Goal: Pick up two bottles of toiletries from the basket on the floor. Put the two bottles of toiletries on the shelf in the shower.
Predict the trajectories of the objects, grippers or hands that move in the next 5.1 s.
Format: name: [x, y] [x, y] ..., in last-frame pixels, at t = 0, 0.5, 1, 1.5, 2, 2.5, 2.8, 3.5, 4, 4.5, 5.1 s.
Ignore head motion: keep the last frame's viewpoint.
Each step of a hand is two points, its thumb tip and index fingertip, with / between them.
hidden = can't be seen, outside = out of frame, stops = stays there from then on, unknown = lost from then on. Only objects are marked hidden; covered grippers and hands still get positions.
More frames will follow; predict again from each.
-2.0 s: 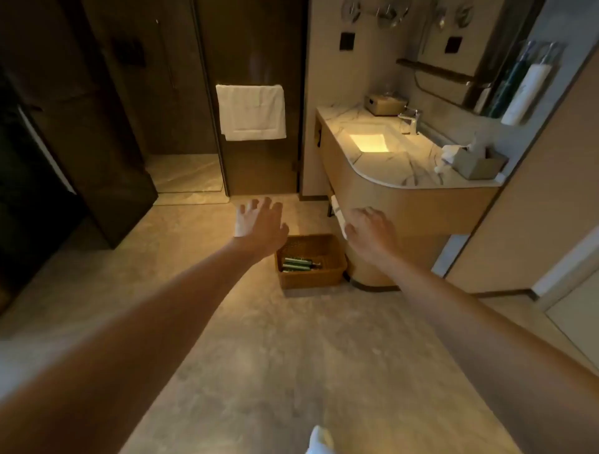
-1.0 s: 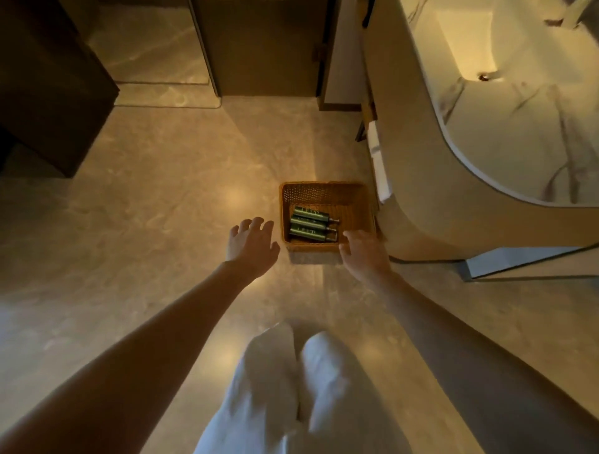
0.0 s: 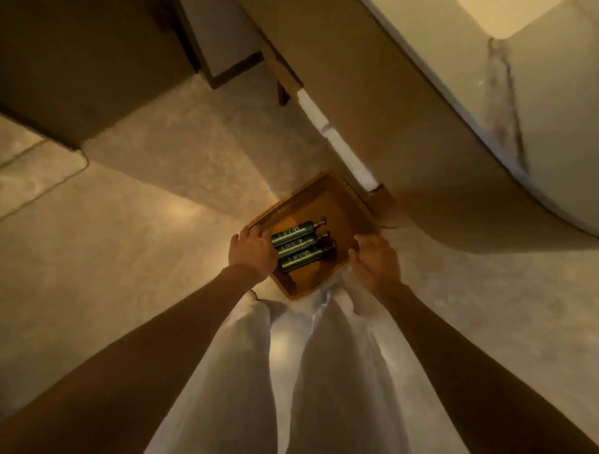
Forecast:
green body cleanser pump bottle: [293, 233] [293, 233] [293, 233] [298, 232] [295, 218] [233, 184] [78, 129] hidden hidden hidden hidden
green body cleanser pump bottle: [302, 257] [302, 257] [302, 257] [303, 259] [313, 239] [291, 199] [196, 166] hidden hidden hidden hidden
left hand: [273, 248]/[268, 232] [268, 254]/[270, 241] [291, 247]/[293, 232] [291, 242]/[293, 229] [294, 233]/[290, 216] [242, 206]/[228, 177] [112, 170]/[66, 118] unknown
right hand: [351, 248]/[356, 240] [307, 262]/[313, 253] [304, 256]/[314, 256] [305, 251]/[308, 258] [303, 239]/[320, 236] [276, 211]/[301, 187] [173, 191]/[204, 126] unknown

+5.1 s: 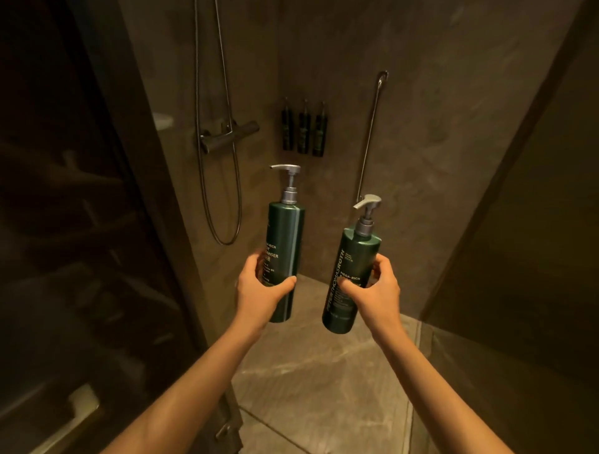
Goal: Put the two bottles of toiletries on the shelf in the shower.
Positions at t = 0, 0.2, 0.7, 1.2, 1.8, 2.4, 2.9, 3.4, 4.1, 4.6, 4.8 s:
green body cleanser pump bottle: [283, 256] [279, 226] [237, 134] [159, 57] [115, 58] [101, 57] [97, 57] [89, 58] [125, 58] hidden hidden
green body cleanser pump bottle: [352, 275] [337, 237] [282, 130] [199, 55] [144, 48] [126, 60] [119, 62] [113, 62] [139, 58] hidden hidden
left hand: [296, 278]/[275, 250] [292, 244]/[267, 220] [247, 153]/[217, 139] [165, 82]/[126, 56] [110, 85]/[64, 64] [97, 88]/[53, 64] [95, 94]/[52, 72] [91, 94]/[46, 78] [172, 147]/[150, 142] [280, 269]/[272, 283] [317, 298]/[316, 316]
right hand: [338, 280]/[360, 254] [325, 242]/[342, 221] [272, 139]/[278, 123] [187, 60]/[184, 40] [127, 55]/[113, 30] [111, 68]/[92, 44] [113, 86]/[98, 62] [109, 86]/[92, 62] [183, 122]/[171, 117] [252, 243]/[243, 254] [283, 283]/[272, 295]

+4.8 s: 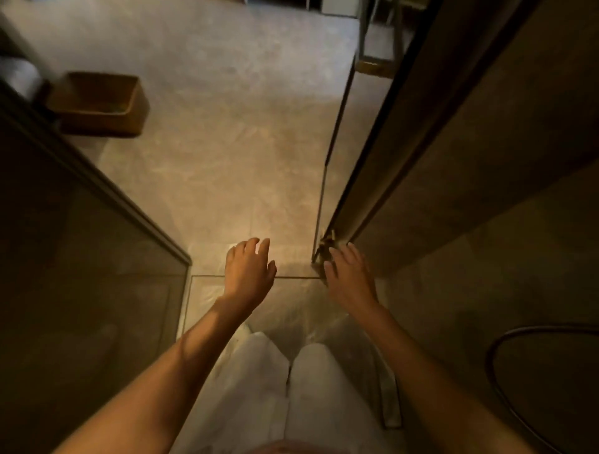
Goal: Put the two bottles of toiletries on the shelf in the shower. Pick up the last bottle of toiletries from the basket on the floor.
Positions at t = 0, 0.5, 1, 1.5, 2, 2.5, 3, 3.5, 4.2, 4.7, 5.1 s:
green shampoo pump bottle: hidden [115, 111] [115, 111] [115, 111] [115, 111] [115, 111] [115, 111] [115, 111] [115, 111] [122, 115] [100, 87]
left hand: [273, 261]/[266, 240] [174, 195]/[166, 182] [187, 88]/[179, 84] [169, 31]/[161, 29] outside outside outside [61, 4]/[55, 14] [115, 99]/[110, 105] [118, 109]/[111, 115] [105, 89]/[105, 97]
right hand: [328, 259]/[332, 247] [228, 183]/[232, 177] [230, 77]/[234, 82] [208, 26]/[211, 29] outside outside outside outside/[56, 4] [112, 100]/[110, 101] [119, 117]/[121, 116] [105, 88]/[96, 89]

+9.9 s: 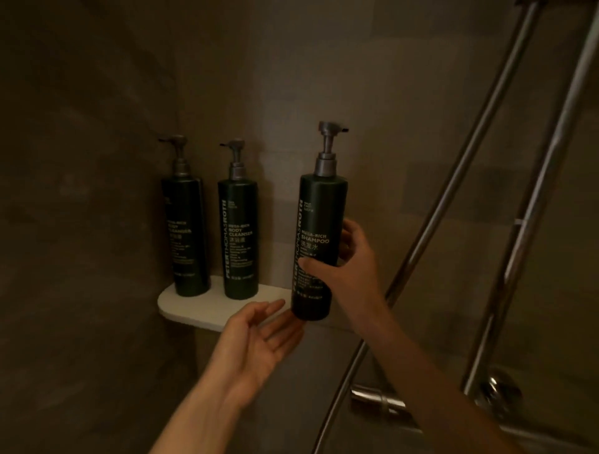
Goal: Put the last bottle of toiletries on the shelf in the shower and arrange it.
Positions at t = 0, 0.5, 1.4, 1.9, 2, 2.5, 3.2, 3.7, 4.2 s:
green body cleanser pump bottle: [240, 233] [240, 233] [240, 233] [240, 233] [240, 233] [240, 233] [229, 232] stops
green shampoo pump bottle: [318, 241] [280, 242] [287, 243] stops
left hand: [274, 305]/[289, 299] [254, 289]/[261, 286] [274, 291]/[270, 263] [209, 268]/[184, 232] [202, 260]/[170, 225] [207, 250]/[174, 221] [200, 253]/[172, 221] stops
right hand: [301, 263]/[328, 216] [265, 257]/[288, 217] [272, 257]/[301, 221] [210, 274]/[240, 225] [203, 265]/[239, 216] [210, 243]/[258, 209] [211, 246]/[246, 213] [206, 246]/[247, 214] [209, 248]/[245, 218]

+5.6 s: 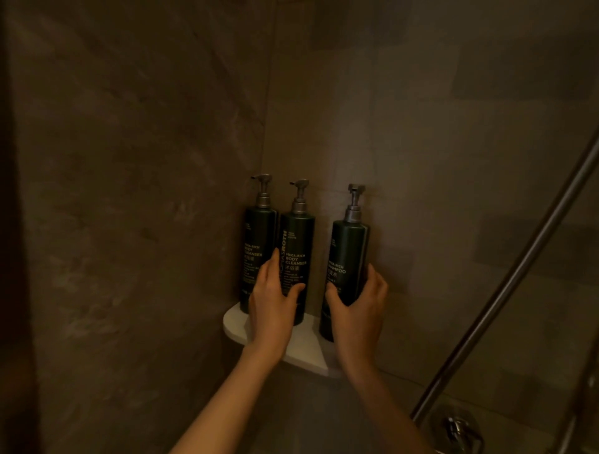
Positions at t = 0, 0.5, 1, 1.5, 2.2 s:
green shampoo pump bottle: [344, 274] [342, 273] [335, 272] [328, 270] [329, 270]
right hand: [328, 282]/[367, 259] [322, 284]/[363, 258] [319, 283]/[354, 258] [312, 282]/[343, 258] [312, 283]/[344, 259]

